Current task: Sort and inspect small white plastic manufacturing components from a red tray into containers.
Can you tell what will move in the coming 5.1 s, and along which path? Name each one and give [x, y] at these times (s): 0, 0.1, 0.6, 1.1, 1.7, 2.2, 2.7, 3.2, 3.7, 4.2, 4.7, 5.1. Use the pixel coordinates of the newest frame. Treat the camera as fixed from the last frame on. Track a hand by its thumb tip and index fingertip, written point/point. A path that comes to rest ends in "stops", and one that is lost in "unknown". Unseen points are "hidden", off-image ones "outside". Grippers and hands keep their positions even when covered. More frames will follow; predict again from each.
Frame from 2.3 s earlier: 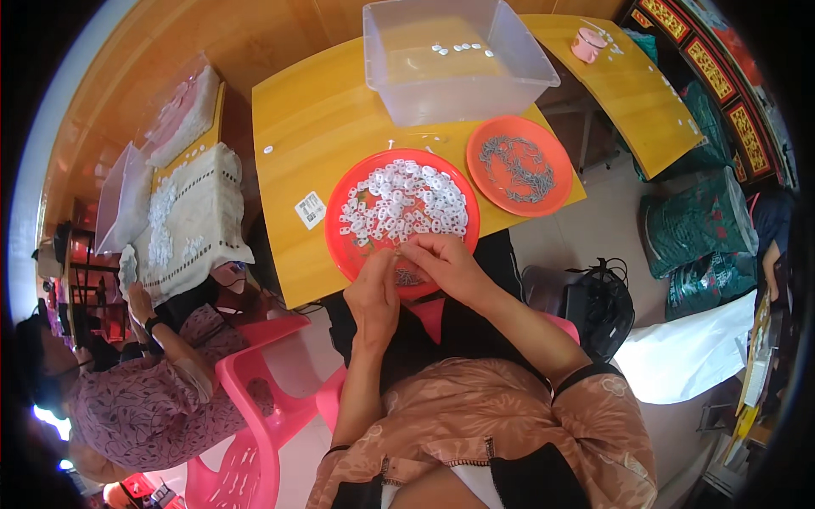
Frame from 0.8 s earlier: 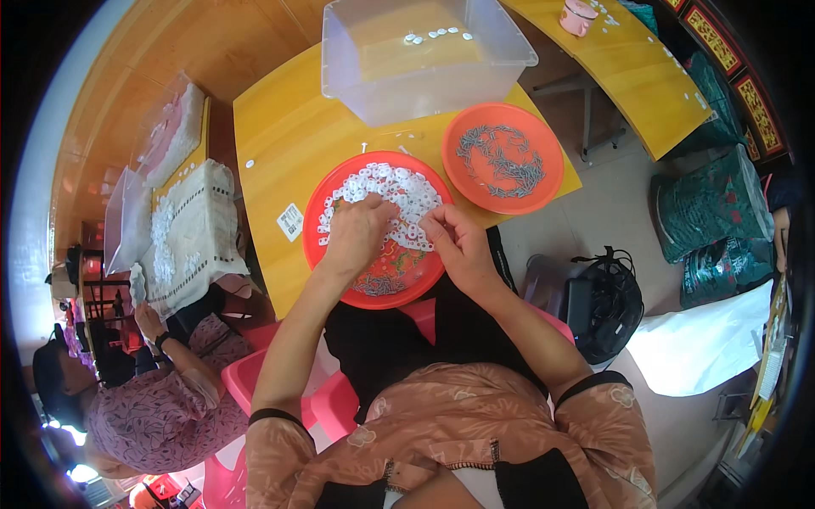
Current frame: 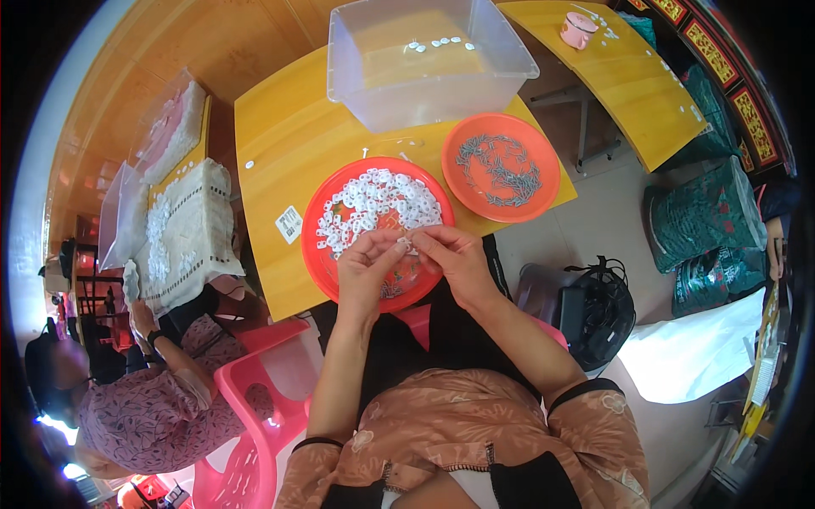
small white plastic insert: [404, 242] [399, 244] [391, 253] [389, 256] [391, 255] [382, 267] [334, 265] [319, 271] [325, 271] [328, 275] [332, 279] [337, 280]
white oval plastic shell: hidden hidden hidden hidden hidden hidden hidden hidden hidden [355, 231] [344, 267] [345, 266]
left hand: [402, 244]/[400, 232] [400, 249]/[398, 237] [390, 257]/[388, 248] [388, 258]/[386, 249] [392, 259]/[389, 251] [382, 271]/[382, 263] [333, 270]/[329, 262] [318, 274]/[315, 267] [324, 274]/[321, 267] unknown
right hand: [420, 238]/[413, 239] [417, 240]/[409, 241] [411, 248]/[402, 248] [406, 251]/[399, 253] [406, 256]/[405, 258] [395, 267]/[393, 268] [387, 255]/[385, 244] [398, 233]/[397, 229] [383, 210]/[381, 202] [363, 236]/[366, 238] [350, 263]/[353, 269] [352, 263]/[342, 261]

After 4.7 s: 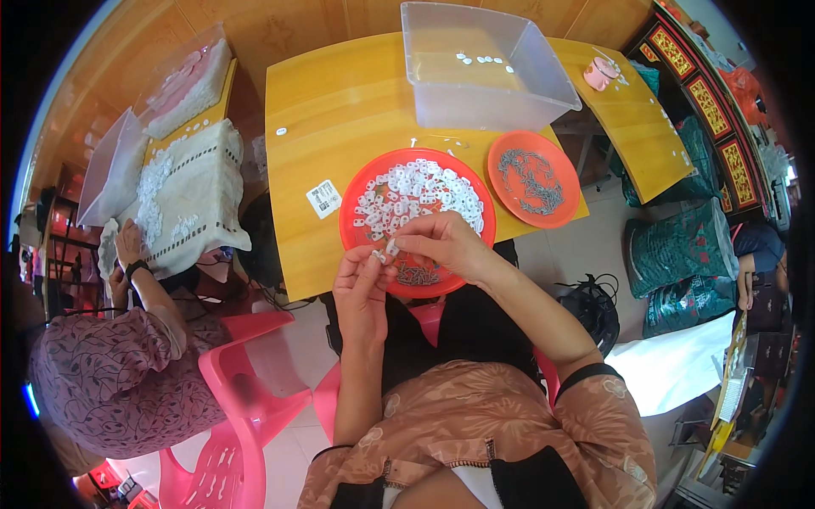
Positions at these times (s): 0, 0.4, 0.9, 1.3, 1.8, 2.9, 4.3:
white oval plastic shell: [392, 246] [396, 244] [395, 244] [395, 243] [392, 250] [394, 269] [392, 269]
left hand: [375, 259]/[373, 248] [383, 258]/[381, 249] [386, 258]/[382, 250] [388, 258]/[382, 251] [387, 262]/[376, 248] [400, 272]/[404, 250] [388, 271]/[402, 248]
right hand: [402, 242]/[399, 249] [405, 241]/[392, 239] [407, 243]/[395, 236] [405, 244]/[395, 236] [408, 249]/[401, 235] [408, 264]/[424, 244] [399, 283]/[412, 270]

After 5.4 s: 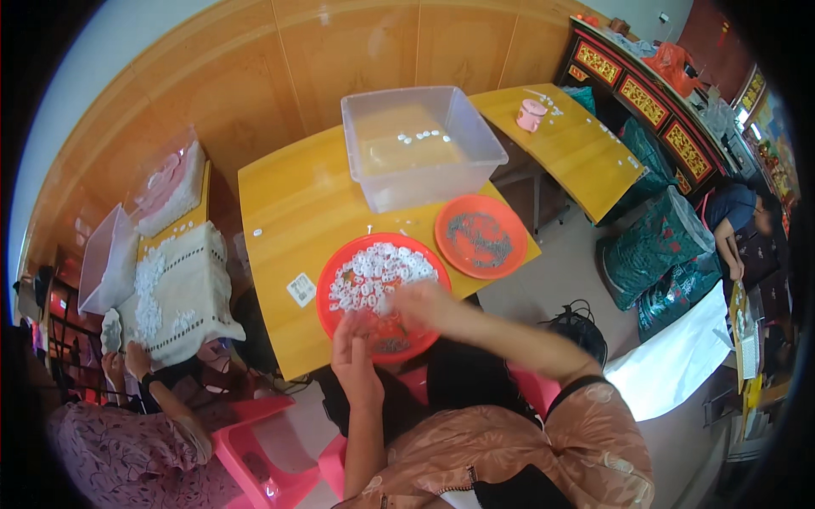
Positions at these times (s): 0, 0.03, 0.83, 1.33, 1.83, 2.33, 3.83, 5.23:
white oval plastic shell: [386, 303] [388, 297] [448, 145] stops
small white plastic insert: hidden hidden hidden [377, 302] [353, 326] [359, 326] [369, 331] [383, 332]
left hand: [363, 337]/[354, 316] [359, 335]/[352, 314] [352, 329]/[351, 316] [359, 327]/[357, 311] [354, 330]/[353, 317] [358, 331]/[354, 320] [371, 331]/[357, 310] [382, 336]/[378, 329]
right hand: [392, 299]/[389, 314] [401, 277]/[395, 291] [396, 289]/[404, 285] [385, 303]/[392, 301] [393, 306]/[396, 301] [404, 310]/[402, 304] [384, 326]/[374, 315] [396, 331]/[396, 328]

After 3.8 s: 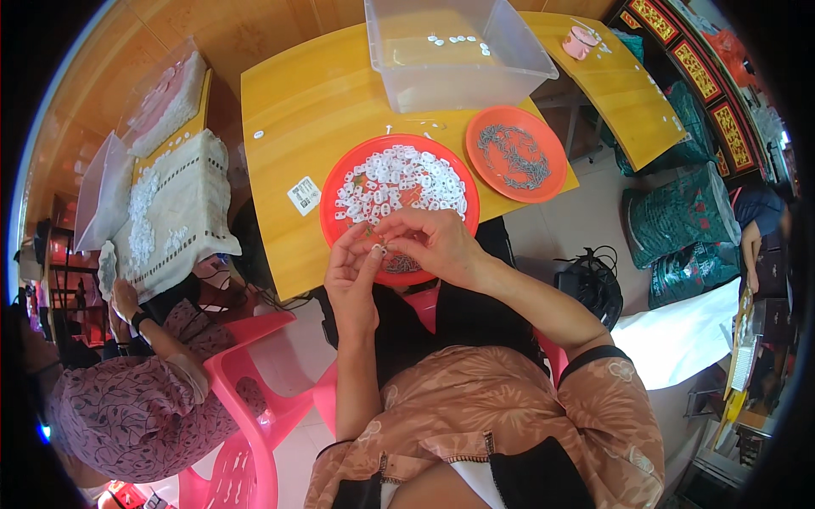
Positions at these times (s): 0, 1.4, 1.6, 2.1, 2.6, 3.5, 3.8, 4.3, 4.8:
small white plastic insert: [378, 249] [395, 252] [397, 253] [368, 241] [370, 243] [371, 246] [371, 246] hidden hidden
white oval plastic shell: hidden hidden hidden hidden [369, 210] [372, 233] [371, 240] [375, 254] [365, 258]
left hand: [381, 250]/[366, 224] [394, 256]/[389, 248] [397, 256]/[394, 248] [367, 245]/[363, 236] [369, 245]/[364, 236] [371, 248]/[359, 239] [370, 250]/[357, 242] [380, 258]/[379, 231] [369, 261]/[372, 236]
right hand: [397, 245]/[387, 232] [410, 253]/[411, 248] [411, 253]/[413, 249] [388, 194]/[384, 189] [379, 212]/[372, 204] [385, 232]/[380, 224] [386, 240]/[376, 234] [391, 249]/[400, 231] [382, 250]/[385, 244]

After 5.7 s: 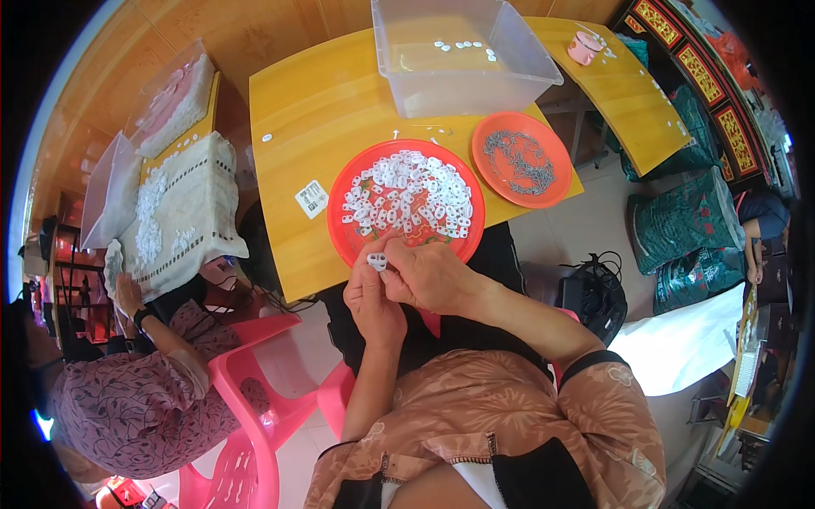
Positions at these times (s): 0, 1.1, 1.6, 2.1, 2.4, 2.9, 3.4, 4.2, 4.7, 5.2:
white oval plastic shell: [377, 261] [369, 261] [376, 256] [450, 63] [445, 47] stops
small white plastic insert: hidden hidden hidden hidden hidden hidden [385, 202] [378, 247] [384, 248] [400, 249]
left hand: [367, 263]/[388, 238] [361, 262]/[380, 242] [379, 258]/[386, 236] [362, 248]/[362, 233] [363, 247]/[365, 236] [364, 248]/[365, 238] [366, 246]/[367, 230] [375, 249]/[377, 238] [381, 250]/[381, 242] [404, 254]/[404, 242]
right hand: [390, 275]/[403, 266] [382, 273]/[387, 264] [395, 251]/[388, 269] [464, 91]/[445, 101] [427, 174]/[428, 174] [419, 201]/[419, 198] [408, 208]/[410, 203] [439, 249]/[441, 241] [437, 243]/[441, 237] [409, 244]/[411, 252]

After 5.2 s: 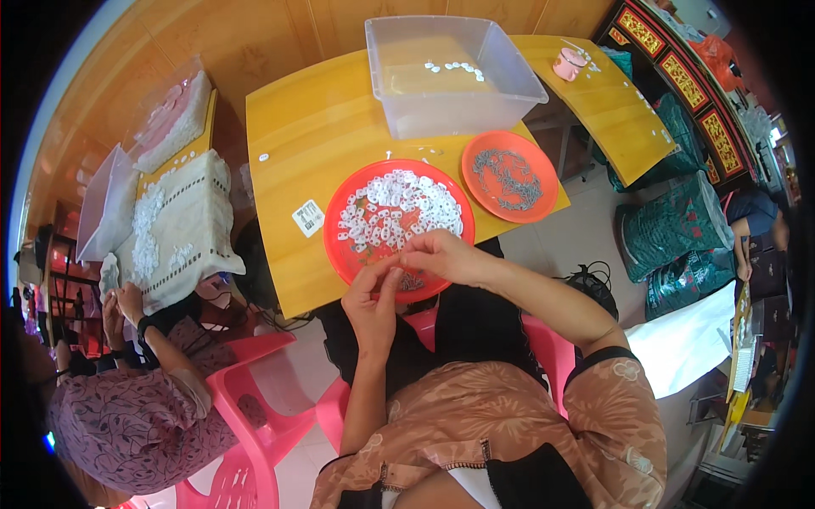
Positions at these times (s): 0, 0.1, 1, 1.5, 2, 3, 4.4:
small white plastic insert: [397, 266] [397, 264] [388, 263] [382, 264] [385, 265] [381, 285] [382, 265]
left hand: [401, 270]/[401, 259] [398, 270]/[398, 259] [386, 267]/[390, 266] [382, 266]/[388, 268] [385, 270]/[385, 269] [375, 266]/[383, 266] [377, 269]/[379, 262]
right hand: [406, 260]/[408, 268] [405, 262]/[406, 273] [404, 266]/[404, 260] [403, 263]/[407, 262] [399, 261]/[402, 270] [397, 269]/[394, 262] [398, 264]/[390, 265]

